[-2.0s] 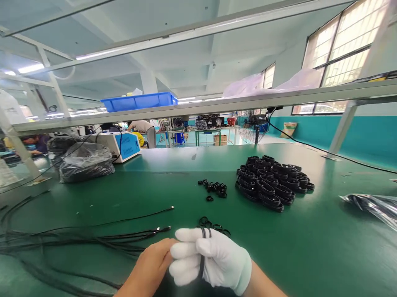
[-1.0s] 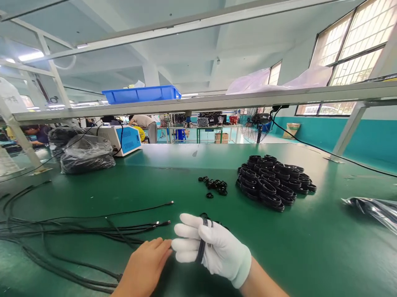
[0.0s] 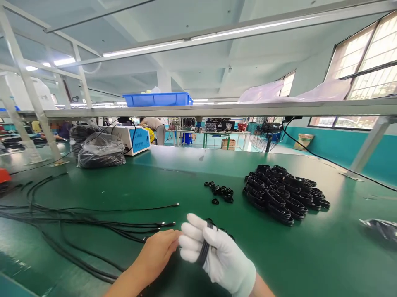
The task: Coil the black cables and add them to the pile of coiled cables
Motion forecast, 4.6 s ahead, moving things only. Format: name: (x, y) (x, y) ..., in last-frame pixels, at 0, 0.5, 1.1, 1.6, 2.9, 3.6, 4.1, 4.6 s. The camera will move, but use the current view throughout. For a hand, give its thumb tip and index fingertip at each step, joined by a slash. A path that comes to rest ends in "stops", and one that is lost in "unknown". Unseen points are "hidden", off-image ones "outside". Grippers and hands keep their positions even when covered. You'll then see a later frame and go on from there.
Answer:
black cable: (205, 246) (206, 241) (192, 277) (194, 286) hidden (194, 272) (194, 261) (194, 263)
left hand: (180, 239)/(185, 248) (189, 258)/(192, 263) (180, 237)/(185, 238) (186, 266)/(182, 265) unknown
right hand: (210, 231)/(198, 226) (196, 231)/(191, 224) (182, 267)/(170, 279) (192, 284)/outside unknown

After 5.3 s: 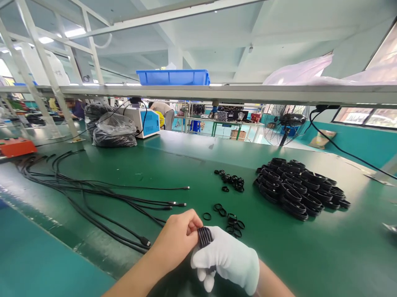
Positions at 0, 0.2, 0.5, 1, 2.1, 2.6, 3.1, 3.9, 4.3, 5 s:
black cable: (205, 241) (209, 238) (209, 237) (238, 213) hidden (217, 239) (215, 231) (225, 230) (234, 230) (218, 234)
small black band: (207, 216) (207, 216) (207, 216) (207, 216) (195, 247) (210, 248) (215, 241) (224, 244) (223, 229) hidden
left hand: (197, 230)/(201, 232) (198, 228)/(203, 221) (195, 233)/(204, 216) (197, 207)/(201, 208) (190, 254)/(191, 253) (209, 257)/(216, 225) (208, 249)/(208, 249) (201, 249)/(213, 258) (213, 226)/(215, 227) (209, 221)/(226, 222)
right hand: (196, 266)/(193, 261) (199, 257)/(196, 257) (198, 256)/(195, 252) (227, 207)/(222, 204) unknown

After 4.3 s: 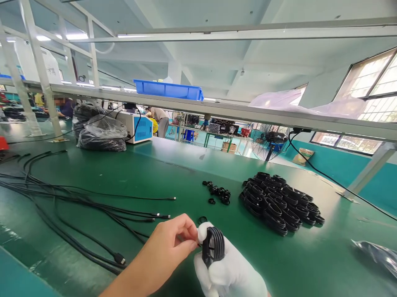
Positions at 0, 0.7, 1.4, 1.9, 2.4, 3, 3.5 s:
black cable: (213, 246) (199, 250) (190, 245) (192, 242) (194, 245) (191, 251) (189, 248)
left hand: (194, 241)/(196, 242) (190, 237)/(207, 238) (198, 229)/(198, 223) (195, 240)/(188, 245) (198, 243)/(190, 249) (182, 243)/(194, 238) (179, 234)/(192, 237)
right hand: (214, 276)/(203, 239) (191, 279)/(191, 247) (195, 237)/(182, 232) (183, 267)/(186, 232) (184, 269)/(188, 248) (185, 285)/(182, 245) (182, 281)/(180, 243)

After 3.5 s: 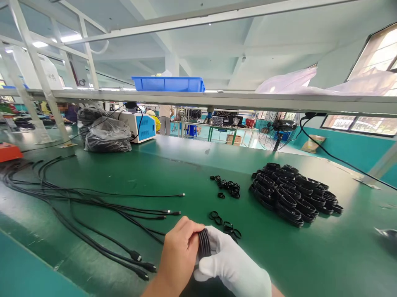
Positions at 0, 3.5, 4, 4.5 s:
black cable: hidden (109, 270) (103, 282) (170, 269)
left hand: (192, 231)/(205, 233) (108, 270)/(112, 266) (99, 285)/(101, 276) (170, 279)/(172, 272)

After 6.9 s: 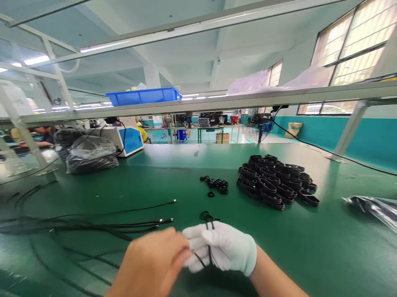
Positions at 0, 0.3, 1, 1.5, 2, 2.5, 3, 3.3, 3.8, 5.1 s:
black cable: (208, 250) (206, 254) (209, 238) (200, 264) (205, 237) (198, 262) (202, 241) (193, 268) (197, 267) (212, 269)
left hand: (186, 250)/(186, 260) (191, 225)/(191, 238) (197, 272)/(195, 284) (193, 247)/(190, 246) (184, 268)/(189, 280) (185, 242)/(187, 255) (185, 262)/(189, 271) (186, 259)/(186, 255) (190, 251)/(185, 256) (199, 270)/(213, 252)
right hand: (206, 234)/(189, 234) (205, 258)/(179, 251) (205, 217)/(195, 213) (197, 275)/(187, 275) (201, 224)/(192, 216) (194, 259)/(181, 257) (190, 233)/(186, 226) (185, 272)/(173, 279) (190, 264)/(178, 281) (206, 271)/(194, 272)

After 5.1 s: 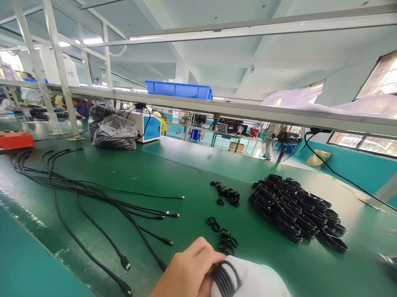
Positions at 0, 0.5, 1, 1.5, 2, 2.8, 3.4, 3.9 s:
black cable: (223, 279) (211, 270) (208, 263) (207, 256) (202, 257) (207, 251) (206, 255) (204, 262)
left hand: (208, 274)/(225, 261) (199, 254)/(215, 256) (199, 247)/(213, 259) (202, 248)/(205, 241) (192, 246)/(201, 247) (191, 254)/(199, 245) (189, 250)/(194, 245) (190, 251)/(206, 250)

